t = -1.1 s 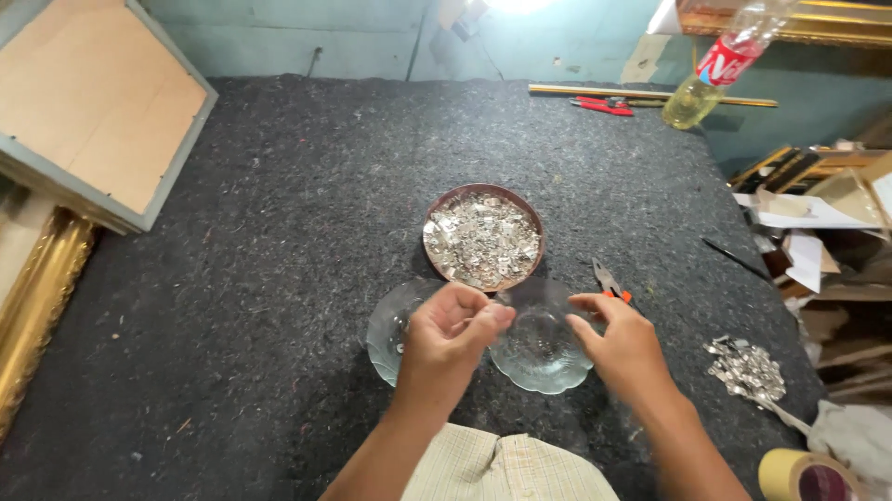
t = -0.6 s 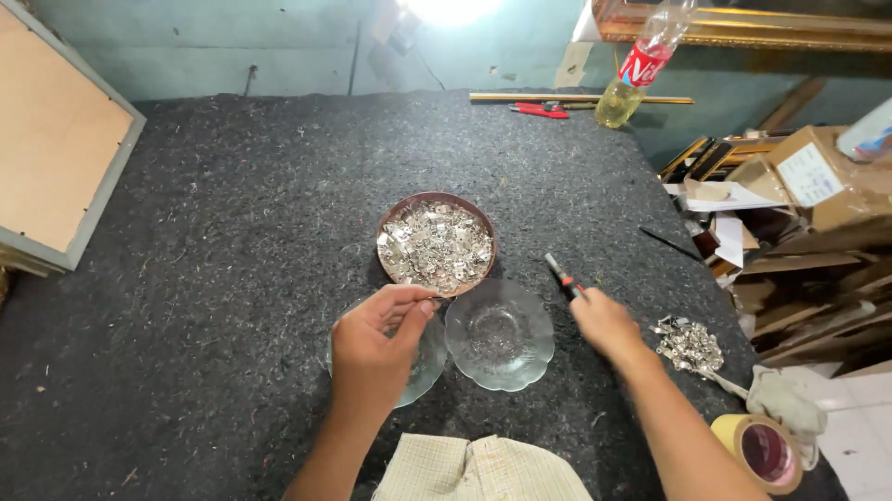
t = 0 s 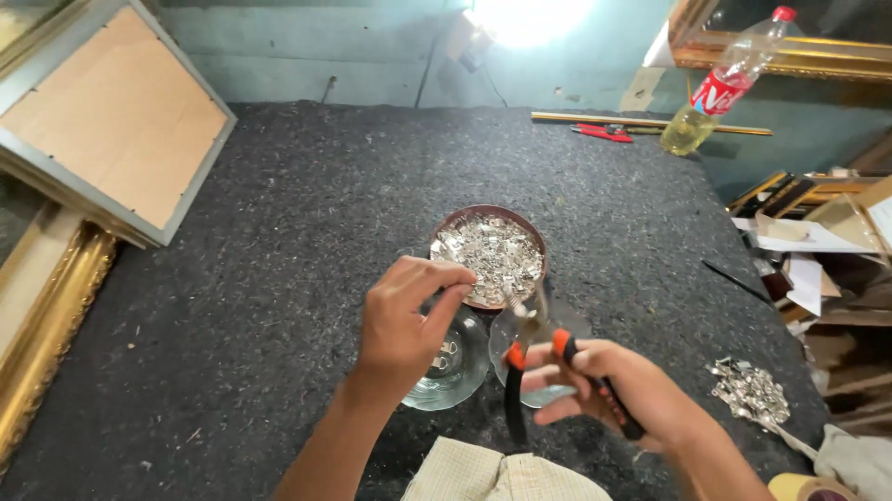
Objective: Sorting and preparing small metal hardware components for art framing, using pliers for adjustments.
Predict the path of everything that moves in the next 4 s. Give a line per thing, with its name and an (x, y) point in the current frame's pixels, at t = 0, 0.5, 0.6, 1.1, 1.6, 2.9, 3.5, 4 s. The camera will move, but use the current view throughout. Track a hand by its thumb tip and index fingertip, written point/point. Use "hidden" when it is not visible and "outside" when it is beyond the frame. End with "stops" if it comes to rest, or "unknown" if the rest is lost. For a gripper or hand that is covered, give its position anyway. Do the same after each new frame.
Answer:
needle-nose pliers with black and orange handles: (539, 348) (507, 359) (511, 354) (522, 352) (522, 346) (620, 302) (639, 311) (639, 311)
small metal picture hanger: (471, 285) (467, 288) (466, 281) (473, 278) (473, 273) (454, 302) (568, 314) (567, 335)
left hand: (467, 288)/(475, 278) (457, 285)/(471, 278) (454, 282)/(468, 276) (459, 277)/(473, 272) (463, 271)/(473, 264) (455, 304)/(457, 315) (572, 318)/(567, 333) (568, 345)/(555, 352)
right hand: (573, 360)/(520, 359) (529, 354)/(558, 411) (529, 348)/(535, 399) (540, 344)/(505, 380) (543, 338)/(506, 377) (615, 330)/(621, 315) (622, 354)/(637, 323) (633, 354)/(639, 325)

